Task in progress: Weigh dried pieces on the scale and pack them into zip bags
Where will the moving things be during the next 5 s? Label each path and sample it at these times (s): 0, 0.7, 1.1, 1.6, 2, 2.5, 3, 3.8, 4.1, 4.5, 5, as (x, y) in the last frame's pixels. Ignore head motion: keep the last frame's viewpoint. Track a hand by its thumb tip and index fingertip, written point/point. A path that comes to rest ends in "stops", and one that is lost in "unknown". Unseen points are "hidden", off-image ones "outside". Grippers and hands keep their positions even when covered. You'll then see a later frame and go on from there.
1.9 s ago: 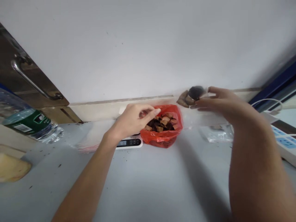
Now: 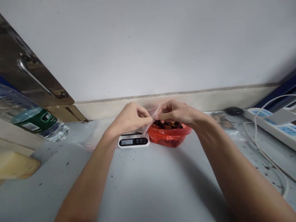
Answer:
clear zip bag with red seal: (149, 117) (153, 105) (164, 98) (173, 95) (172, 96) (149, 102) (86, 124) (99, 136) (102, 136) stops
dark and tan dried pieces: (143, 111) (143, 105) (149, 90) (172, 113) hidden hidden hidden hidden hidden hidden hidden
dark and tan dried pieces: (223, 121) (223, 121) (223, 121) (223, 121) (223, 121) (223, 121) (223, 121) (223, 121) (223, 121) (223, 121) (211, 113)
left hand: (146, 120)/(146, 128) (137, 94)/(138, 92) (147, 92)/(146, 94) (161, 82)/(159, 88) (157, 82)/(156, 84) (139, 82)/(137, 89) (88, 111)/(86, 120) (115, 134)/(116, 122) (115, 133)/(117, 120) (139, 112)/(143, 107) (185, 125)/(184, 123)
right hand: (154, 122)/(162, 123) (156, 117)/(153, 97) (178, 111)/(172, 105) (184, 114)/(180, 102) (182, 105)/(185, 109) (162, 107)/(170, 103) (100, 123)/(99, 128) (106, 156)/(99, 153) (116, 152)/(108, 155) (192, 101)/(187, 103) (207, 124)/(206, 120)

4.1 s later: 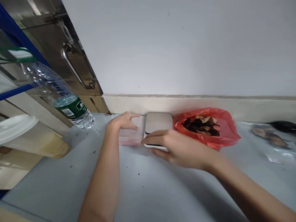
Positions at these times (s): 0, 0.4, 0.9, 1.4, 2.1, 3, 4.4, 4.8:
clear zip bag with red seal: (272, 142) (272, 142) (272, 142) (260, 116) (214, 117) (182, 114) (187, 119) (198, 98)
dark and tan dried pieces: (270, 137) (270, 137) (256, 125) (242, 112) (195, 115) (169, 115) (173, 124) (179, 101)
left hand: (139, 129)/(140, 115) (178, 111)/(179, 106) (237, 134)/(230, 131) (235, 148)/(232, 152) (212, 97)/(195, 99) (165, 88)/(155, 97) (194, 104)/(189, 113) (175, 94)/(171, 86)
right hand: (150, 149)/(140, 151) (246, 106)/(235, 108) (251, 136)/(249, 131) (254, 109)/(262, 111) (226, 90)/(217, 104) (206, 109)/(216, 117) (194, 124)/(184, 112) (216, 113)/(208, 81)

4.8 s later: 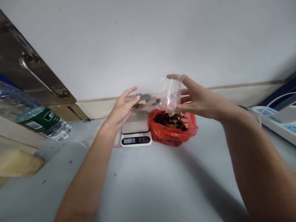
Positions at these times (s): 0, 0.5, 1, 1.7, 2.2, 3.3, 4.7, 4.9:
clear zip bag with red seal: (157, 97) (168, 98) (171, 90) (149, 103) (96, 123) (104, 135) (102, 132) (102, 132)
dark and tan dried pieces: (146, 101) (162, 104) hidden hidden hidden hidden hidden hidden
left hand: (139, 96)/(138, 88) (163, 84)/(164, 86) (156, 77)/(158, 73) (136, 98)/(130, 102) (93, 115)/(90, 121) unknown
right hand: (166, 109)/(163, 81) (188, 111)/(185, 104) (184, 102)/(187, 106) (163, 101)/(164, 97) (100, 123)/(99, 127) (116, 151)/(111, 152) (170, 130)/(164, 125) (170, 131)/(163, 125)

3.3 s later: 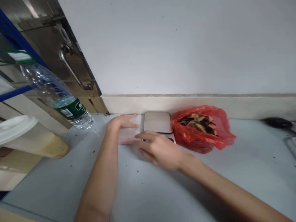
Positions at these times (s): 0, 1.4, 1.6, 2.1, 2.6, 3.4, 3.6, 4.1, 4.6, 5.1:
right hand: (141, 147)/(135, 148) (205, 134)/(199, 127) (205, 134)/(199, 127) (201, 134)/(196, 127) (206, 130)/(197, 130) (197, 127)/(195, 125) (197, 127)/(194, 121) (195, 116)/(189, 102) (196, 125)/(199, 126) (201, 124)/(193, 116)

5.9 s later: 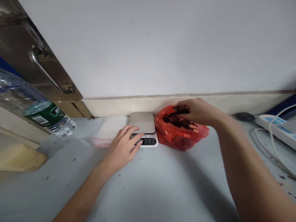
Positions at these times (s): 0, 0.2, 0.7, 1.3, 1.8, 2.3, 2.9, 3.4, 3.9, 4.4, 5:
clear zip bag with red seal: (108, 130) (108, 130) (108, 130) (108, 130) (108, 130) (108, 130) (110, 131) (116, 115) (117, 120) (117, 123) (118, 123)
handful of brown dried pieces: (182, 111) (184, 110) (161, 104) (141, 126) (142, 126) (142, 126) (142, 126) (142, 126) (142, 126) (140, 124) (141, 123)
left hand: (139, 139)/(144, 137) (139, 139)/(144, 137) (130, 132)/(134, 129) (129, 133)/(130, 129) (118, 129)/(123, 129) (109, 139)/(118, 131) (105, 128)/(111, 128) (116, 112)/(117, 109) (130, 133)/(129, 108) (122, 133)/(121, 116) (124, 135)/(125, 120)
right hand: (181, 116)/(178, 116) (181, 115)/(178, 115) (157, 108)/(159, 107) (143, 132)/(138, 124) (149, 117)/(148, 118) (148, 132)/(142, 126) (148, 128)/(140, 124) (125, 117)/(133, 125) (125, 115)/(133, 115) (137, 131)/(134, 126) (141, 125)/(135, 126)

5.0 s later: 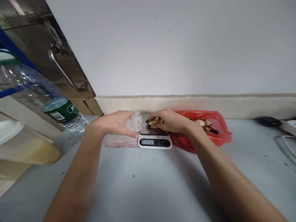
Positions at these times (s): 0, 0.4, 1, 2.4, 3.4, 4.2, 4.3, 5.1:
clear zip bag with red seal: (134, 122) (139, 121) (135, 116) (160, 121) (164, 121) (165, 129) (165, 123) (160, 124)
handful of brown dried pieces: (155, 123) (148, 118) (130, 119) (158, 129) (159, 129) (159, 135) (158, 130) (157, 131)
left hand: (139, 135)/(138, 120) (148, 134)/(144, 123) (145, 125)/(139, 114) (145, 104)/(144, 106) (153, 105)/(152, 110) (150, 110)/(144, 114) (149, 109)/(142, 113) (143, 108)/(140, 113)
right hand: (155, 125)/(149, 126) (147, 125)/(142, 117) (159, 128)/(153, 123) (155, 110)/(166, 111) (163, 107)/(167, 111) (164, 111)/(166, 117) (170, 109)/(173, 115) (176, 109)/(180, 115)

